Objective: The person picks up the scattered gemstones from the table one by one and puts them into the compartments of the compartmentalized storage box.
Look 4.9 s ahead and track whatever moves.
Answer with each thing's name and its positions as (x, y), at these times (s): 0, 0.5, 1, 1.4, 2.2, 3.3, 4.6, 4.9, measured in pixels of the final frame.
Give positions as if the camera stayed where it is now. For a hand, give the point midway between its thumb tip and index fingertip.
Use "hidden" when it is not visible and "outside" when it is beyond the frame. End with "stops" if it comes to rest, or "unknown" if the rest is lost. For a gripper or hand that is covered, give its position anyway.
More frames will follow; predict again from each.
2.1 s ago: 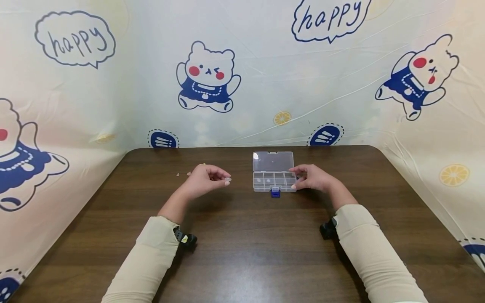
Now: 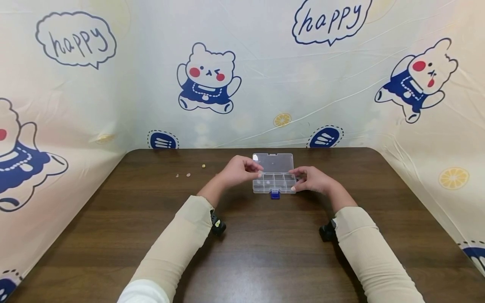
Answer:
pale white gemstone: (260, 173) (267, 171) (270, 167) (272, 168) (276, 174) (280, 182) stops
left hand: (255, 175) (261, 172) (265, 169) (266, 169) (269, 175) (265, 174) (254, 175) (250, 174)

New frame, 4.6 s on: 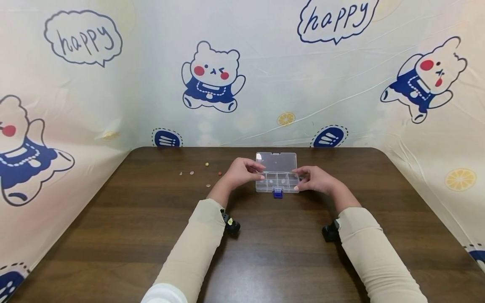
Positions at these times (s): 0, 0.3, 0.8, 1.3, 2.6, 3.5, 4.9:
left hand: (257, 174) (253, 173) (244, 174) (238, 175) (214, 179) (202, 184) (202, 188)

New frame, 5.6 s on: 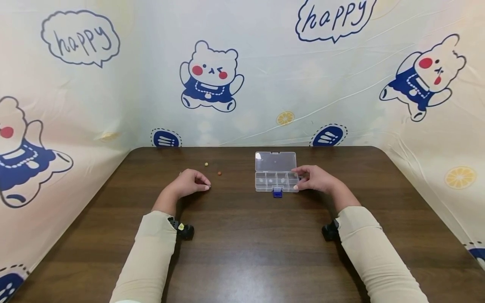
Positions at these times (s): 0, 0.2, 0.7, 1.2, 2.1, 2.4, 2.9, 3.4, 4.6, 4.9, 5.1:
small translucent beige gemstone: (209, 185) (210, 185) (215, 184) (220, 181) (225, 177) (227, 176) (232, 174) (235, 173) (255, 171) (260, 171) (262, 170)
left hand: (201, 188) (203, 188) (207, 187) (212, 183) (219, 178) (221, 177) (225, 176) (229, 175) (249, 172) (253, 172) (256, 171)

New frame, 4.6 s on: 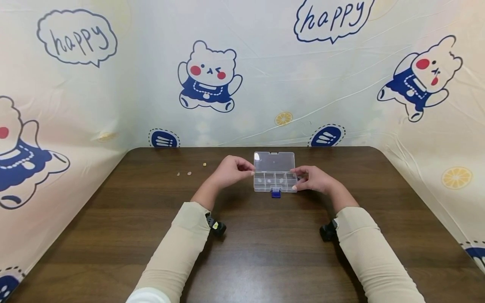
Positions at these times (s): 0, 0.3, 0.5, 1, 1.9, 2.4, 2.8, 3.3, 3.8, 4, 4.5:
small translucent beige gemstone: (253, 172) (258, 171) (261, 171) (268, 170) (281, 170) (287, 170) (289, 172) (291, 174) hidden hidden hidden
left hand: (247, 173) (252, 172) (255, 172) (261, 172) (273, 172) (279, 172) (280, 174) (282, 175) (281, 175) (279, 175) (275, 176)

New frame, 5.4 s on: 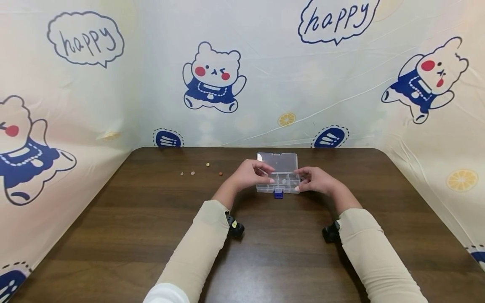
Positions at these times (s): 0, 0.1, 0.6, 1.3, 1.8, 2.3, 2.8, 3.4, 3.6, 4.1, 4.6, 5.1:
left hand: (267, 177) (265, 177) (257, 176) (243, 173) (234, 170) (224, 170) (217, 172) (214, 175) stops

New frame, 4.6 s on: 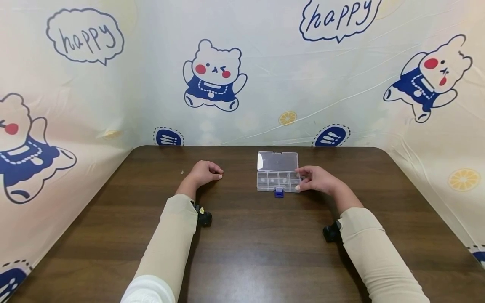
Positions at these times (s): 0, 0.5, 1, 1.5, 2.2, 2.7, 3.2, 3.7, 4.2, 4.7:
orange-red gemstone: (221, 173) (222, 172) (224, 172) (228, 172) (237, 172) (242, 172) (249, 173) (255, 173) (260, 172) (263, 177)
left hand: (215, 176) (215, 174) (217, 173) (221, 173) (230, 174) (236, 174) (242, 175) (248, 175) (252, 175) (255, 179)

